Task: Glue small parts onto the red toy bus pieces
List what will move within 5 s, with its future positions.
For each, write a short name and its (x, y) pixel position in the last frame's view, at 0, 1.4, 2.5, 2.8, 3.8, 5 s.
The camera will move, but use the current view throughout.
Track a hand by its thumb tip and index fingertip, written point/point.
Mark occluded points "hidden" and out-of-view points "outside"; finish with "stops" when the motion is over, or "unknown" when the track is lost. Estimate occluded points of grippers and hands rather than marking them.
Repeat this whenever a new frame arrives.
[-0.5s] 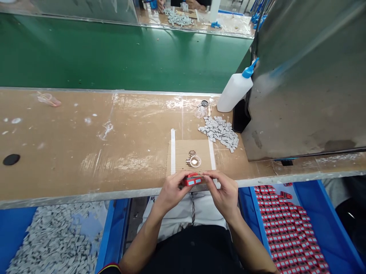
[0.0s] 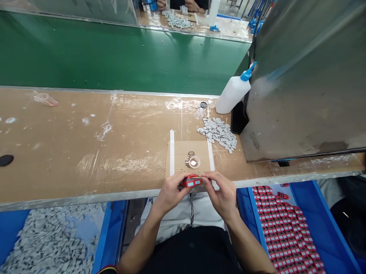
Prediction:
red toy bus piece: (193, 181) (192, 184) (192, 190) (191, 189) (199, 206) (187, 206)
thin glue applicator stick: (198, 177) (197, 165) stops
left hand: (192, 184)/(196, 177) (192, 186)/(197, 173) (191, 191)/(196, 183) (189, 189)/(195, 182) (198, 215)/(201, 207) (186, 213)/(194, 197)
right hand: (203, 177)/(198, 178) (212, 167)/(212, 171) (197, 182)/(195, 189) (198, 186)/(191, 189) (200, 217)/(201, 196) (195, 213)/(193, 209)

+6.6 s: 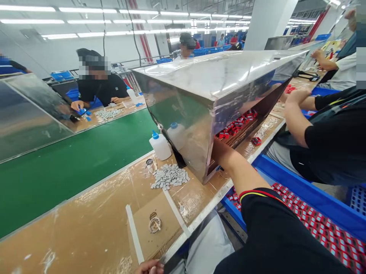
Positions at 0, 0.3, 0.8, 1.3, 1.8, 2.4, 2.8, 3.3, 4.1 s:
red toy bus piece: hidden hidden (228, 177) (176, 253) outside (155, 261) (155, 254) (157, 252) (158, 253)
thin glue applicator stick: (157, 225) (157, 225) (157, 225) (157, 225) (157, 225) (157, 225) (157, 222) (161, 218) (155, 244)

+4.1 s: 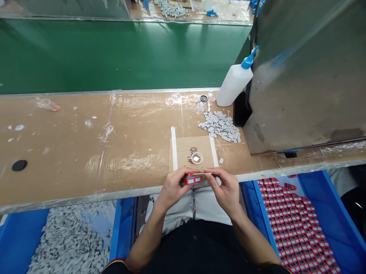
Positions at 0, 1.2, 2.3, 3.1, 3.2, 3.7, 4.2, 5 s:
red toy bus piece: (193, 179) (193, 178) (190, 180) (193, 184) (193, 185) (193, 186) (190, 186) (196, 208)
thin glue applicator stick: (198, 174) (197, 174) (201, 159) stops
left hand: (196, 180)/(195, 175) (195, 181)/(196, 174) (195, 183)/(194, 176) (193, 187)/(194, 178) (194, 187)/(195, 179) (194, 187)/(196, 179) (193, 185)/(196, 180) (200, 213)/(198, 206)
right hand: (206, 173)/(202, 173) (202, 174)/(197, 175) (216, 135)/(212, 137) (196, 177)/(195, 180) (195, 177)/(196, 180) (195, 179)/(196, 185) (198, 187)/(191, 186) (200, 205)/(202, 211)

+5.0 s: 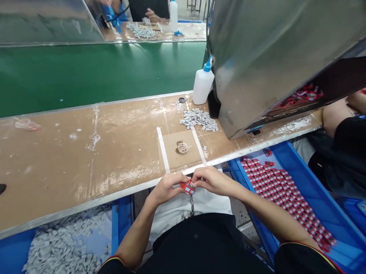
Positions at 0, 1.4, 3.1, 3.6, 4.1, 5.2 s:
red toy bus piece: (188, 187) (195, 190) hidden hidden hidden hidden
left hand: (191, 188)/(189, 186) (194, 195)/(195, 186) unknown
right hand: (191, 185)/(193, 188) (196, 197)/(194, 184) unknown

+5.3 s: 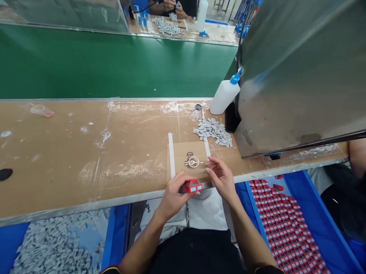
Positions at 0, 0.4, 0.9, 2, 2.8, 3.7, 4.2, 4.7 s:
thin glue applicator stick: (198, 162) (196, 163) (199, 160) (197, 175) (202, 162) (196, 165) stops
small gray plastic part: hidden hidden hidden hidden hidden hidden (209, 151) (194, 180)
left hand: (201, 189)/(198, 183) (198, 185)/(195, 180) (194, 183)/(194, 176) (193, 182)/(195, 177) (193, 183)/(194, 177) (194, 185)/(194, 179) (194, 186)/(194, 180) (192, 188)/(194, 175)
right hand: (206, 168)/(206, 159) (197, 163)/(193, 163) (204, 157)/(201, 158) (204, 174)/(199, 175) (209, 163)/(205, 164) (216, 146)/(210, 146) (210, 151)/(208, 153) (194, 178)/(194, 182)

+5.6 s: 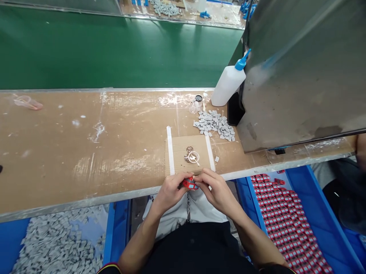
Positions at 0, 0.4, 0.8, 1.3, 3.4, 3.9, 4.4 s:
red toy bus piece: (190, 183) (192, 188) (193, 190) (202, 198) hidden hidden hidden
left hand: (188, 183)/(194, 177) (191, 186)/(196, 183) (192, 189)/(196, 188) (194, 201)/(196, 203) (216, 193)/(216, 189) (216, 195)/(216, 192) (217, 201)/(219, 198)
right hand: (196, 181)/(195, 187) (195, 188)/(198, 190) (194, 193)/(196, 184) (197, 206)/(198, 194) unknown

